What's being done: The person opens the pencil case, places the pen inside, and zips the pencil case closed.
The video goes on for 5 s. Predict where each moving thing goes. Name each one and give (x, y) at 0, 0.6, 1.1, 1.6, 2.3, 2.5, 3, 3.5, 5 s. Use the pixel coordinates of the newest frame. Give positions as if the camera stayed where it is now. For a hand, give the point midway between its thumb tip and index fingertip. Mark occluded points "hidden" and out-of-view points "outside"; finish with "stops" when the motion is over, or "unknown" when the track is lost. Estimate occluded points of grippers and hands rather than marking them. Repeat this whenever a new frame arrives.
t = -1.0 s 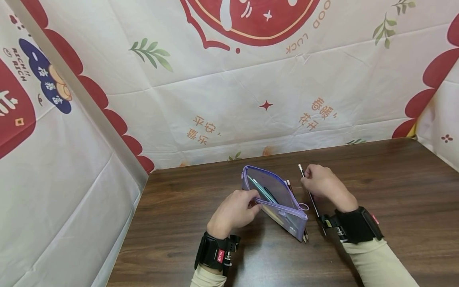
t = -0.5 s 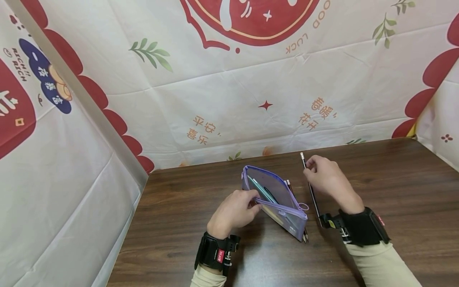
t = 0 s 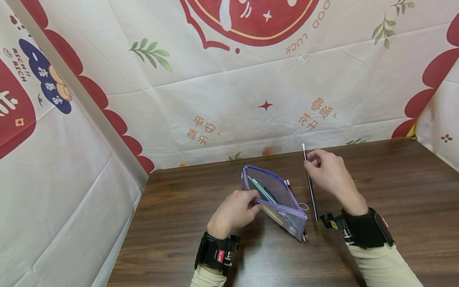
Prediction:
black striped pencil: (310, 183) (310, 179) (308, 175) (304, 169) (292, 175) (290, 179) (286, 186) (278, 196) hidden
right hand: (315, 161) (315, 156) (315, 151) (316, 147) (300, 156) (295, 159) (286, 170) (280, 180) (300, 181)

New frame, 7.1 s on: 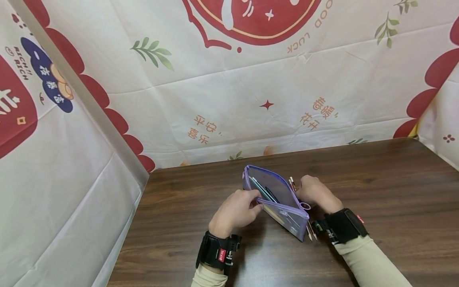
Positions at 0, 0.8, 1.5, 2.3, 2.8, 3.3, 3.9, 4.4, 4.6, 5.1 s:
dark red pencil: (303, 208) (307, 200) (309, 188) (306, 183) (307, 181) (306, 175) (307, 167) (296, 172) (293, 174) (287, 183)
right hand: (308, 194) (308, 186) (312, 176) (310, 170) (311, 168) (311, 161) (314, 155) (304, 159) (300, 163) (292, 173)

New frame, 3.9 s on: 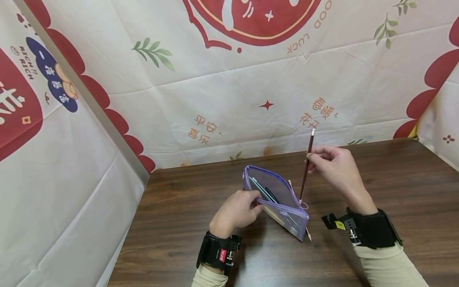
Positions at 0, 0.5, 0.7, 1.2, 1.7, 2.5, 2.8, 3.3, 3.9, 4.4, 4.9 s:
dark red pencil: (307, 167) (296, 171) (293, 174) (287, 182) (282, 190) hidden hidden hidden hidden hidden hidden
right hand: (313, 155) (304, 159) (300, 162) (291, 173) (286, 183) (289, 182) (296, 181) (303, 186) (304, 192) (307, 195) (308, 198)

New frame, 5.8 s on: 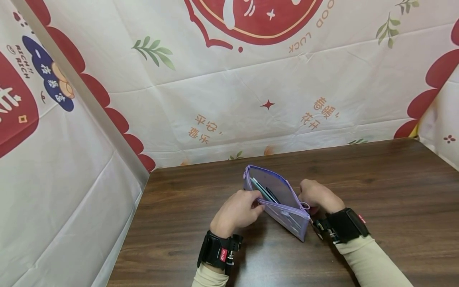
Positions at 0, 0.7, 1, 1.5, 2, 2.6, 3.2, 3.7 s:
red and white striped pencil: (308, 211) (308, 189) (310, 184) (310, 179) (310, 176) (309, 166) (304, 163) (297, 165)
right hand: (308, 200) (314, 187) (314, 179) (315, 174) (315, 171) (315, 163) (311, 162) (304, 164)

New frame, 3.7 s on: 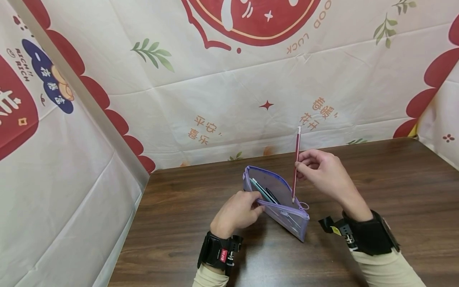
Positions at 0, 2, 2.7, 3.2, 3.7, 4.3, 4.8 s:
purple mesh pencil case: (278, 203) (274, 201) (265, 195) (266, 194) stops
red and white striped pencil: (296, 165) (269, 194) (260, 190) (261, 190) hidden hidden hidden
left hand: (271, 208) (267, 204) (261, 197) (263, 193) (272, 193) (291, 189) (293, 189)
right hand: (303, 164) (295, 186) (302, 206) (301, 202) stops

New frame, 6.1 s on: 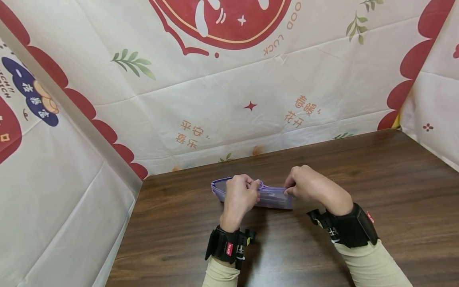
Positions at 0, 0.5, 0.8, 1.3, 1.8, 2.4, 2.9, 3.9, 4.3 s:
purple mesh pencil case: (254, 194) (255, 195) (257, 196) (261, 197) (261, 198) (264, 199) (267, 202) (268, 209) (268, 208)
left hand: (267, 185) (261, 185) (256, 185) (251, 187) (245, 187) (236, 188) (227, 192) (233, 190) (236, 188)
right hand: (292, 194) (296, 194) (299, 193) (302, 193) (303, 194) (306, 195) (312, 198) (305, 189) (303, 186)

